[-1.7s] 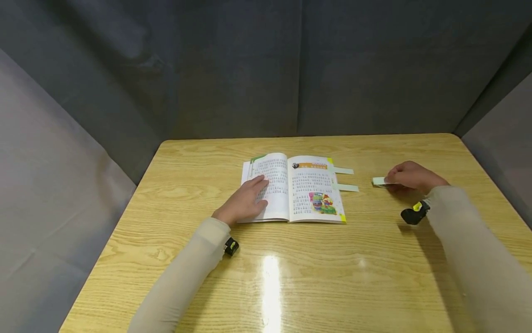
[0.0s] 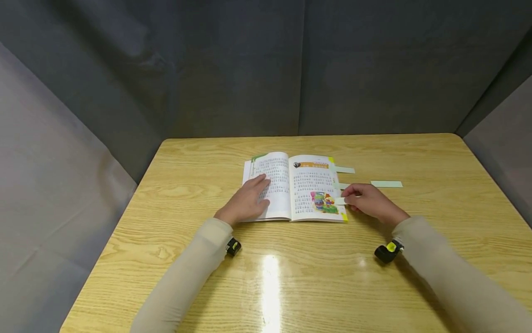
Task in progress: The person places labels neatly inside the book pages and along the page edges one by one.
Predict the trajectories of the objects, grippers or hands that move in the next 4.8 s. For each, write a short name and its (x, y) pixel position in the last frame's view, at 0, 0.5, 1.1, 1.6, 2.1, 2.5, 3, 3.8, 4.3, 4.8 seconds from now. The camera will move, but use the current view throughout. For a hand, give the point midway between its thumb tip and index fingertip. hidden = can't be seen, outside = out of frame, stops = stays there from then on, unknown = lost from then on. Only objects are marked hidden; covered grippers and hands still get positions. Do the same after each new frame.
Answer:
right hand: (348, 198) (349, 199) (345, 200) (349, 202) (344, 208) stops

